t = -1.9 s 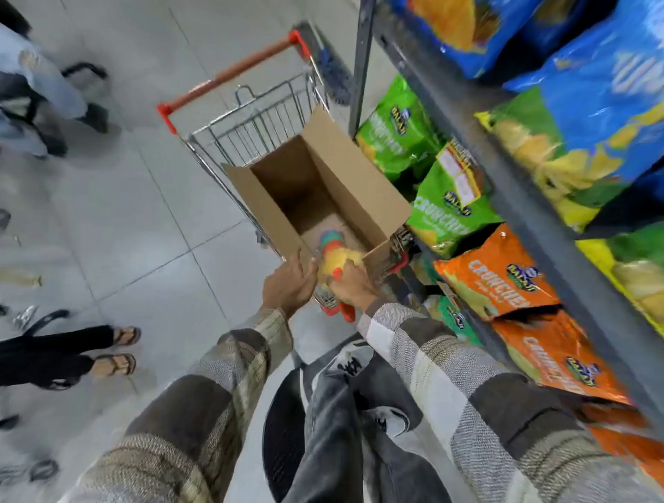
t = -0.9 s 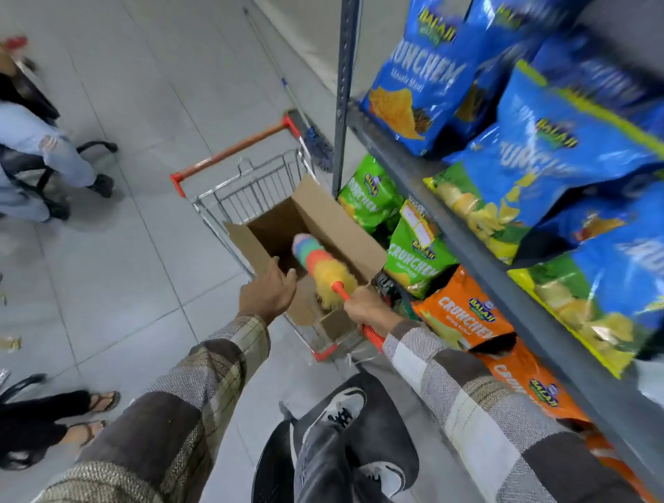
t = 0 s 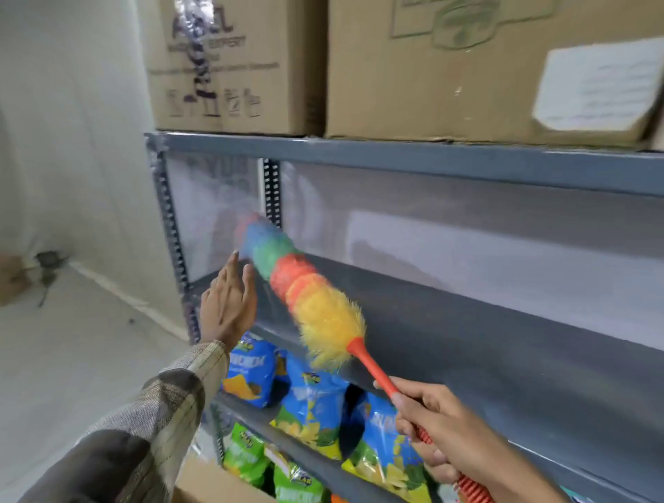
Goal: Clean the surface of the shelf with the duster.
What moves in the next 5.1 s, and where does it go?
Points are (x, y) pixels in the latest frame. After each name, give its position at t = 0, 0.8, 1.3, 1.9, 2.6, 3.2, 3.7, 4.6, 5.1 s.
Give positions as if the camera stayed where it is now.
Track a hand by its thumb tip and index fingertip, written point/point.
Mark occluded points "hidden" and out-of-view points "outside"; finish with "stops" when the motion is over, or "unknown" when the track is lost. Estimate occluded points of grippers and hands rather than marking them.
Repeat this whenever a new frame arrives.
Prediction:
rainbow feather duster with red handle: (328, 317) (652, 425) outside (548, 407) (625, 462) (470, 368) (461, 387) (317, 302) (330, 329)
left hand: (253, 267)/(240, 251) (429, 338)/(433, 312) (452, 376)/(458, 338) (427, 342)/(433, 314) (401, 332)/(403, 308) (365, 311)/(369, 291) (338, 305)/(339, 285) (281, 293)/(287, 274) (298, 291)/(302, 272)
right hand: (394, 391)/(374, 376) outside outside outside/(583, 476) outside/(618, 493) (496, 465)/(493, 410) (449, 480)/(465, 414) (351, 366)/(337, 335) (379, 371)/(388, 392)

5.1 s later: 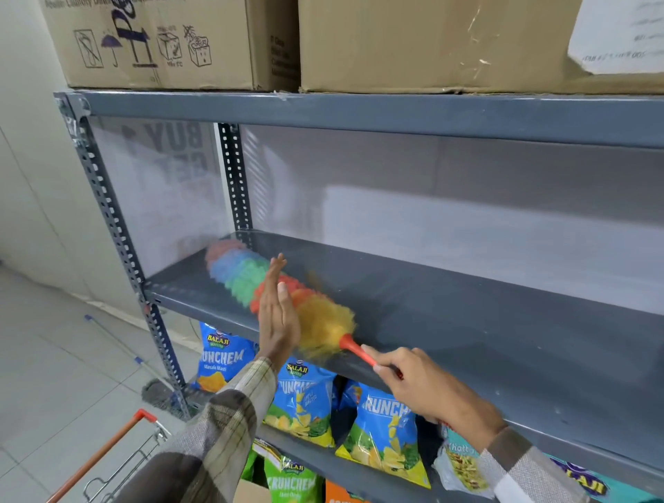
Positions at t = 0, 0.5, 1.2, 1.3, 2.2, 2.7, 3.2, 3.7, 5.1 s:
rainbow feather duster with red handle: (321, 323) (364, 307) (398, 337) (375, 334) (280, 264) (314, 305) (359, 264) (360, 224) (364, 253)
left hand: (280, 282)/(283, 258) (295, 287)/(297, 263) (264, 280)/(264, 259) (261, 282)/(260, 259) (230, 280)/(227, 255) (249, 279)/(250, 255) (260, 277)/(261, 253) stops
right hand: (379, 365)/(390, 386) (416, 348)/(401, 346) (426, 403)/(414, 364) (386, 404)/(383, 360) (330, 310)/(314, 292) (381, 322)/(364, 313) (418, 282)/(399, 278) (430, 266)/(411, 254) (433, 282)/(418, 273)

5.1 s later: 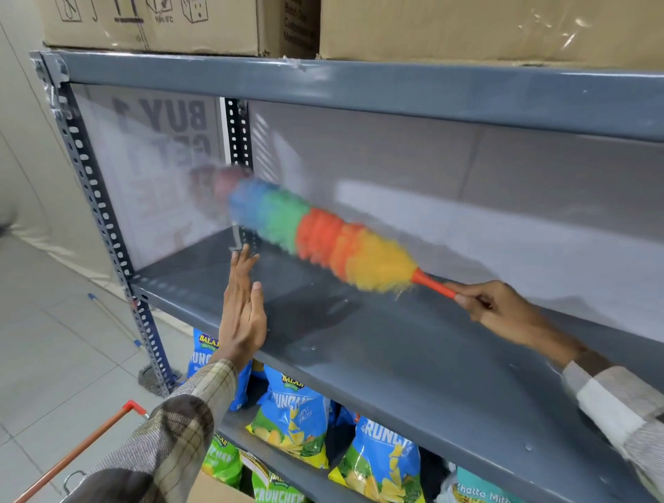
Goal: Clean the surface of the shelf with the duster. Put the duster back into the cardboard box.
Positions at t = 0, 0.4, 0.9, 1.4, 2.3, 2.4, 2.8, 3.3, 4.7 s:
rainbow feather duster with red handle: (378, 261) (381, 290) (394, 221) (365, 297) (395, 234) (381, 237) (222, 356) outside outside
left hand: (254, 282)/(258, 256) (254, 283)/(258, 256) (253, 283)/(257, 258) (250, 282)/(255, 257) (252, 273)/(252, 262) (238, 276)/(236, 260) (143, 354)/(138, 331) outside outside
right hand: (456, 303)/(439, 290) (453, 316)/(433, 307) (466, 272)/(449, 253) (440, 318)/(420, 311) (460, 306)/(441, 302) (438, 312)/(419, 298) (280, 443)/(271, 427) outside outside

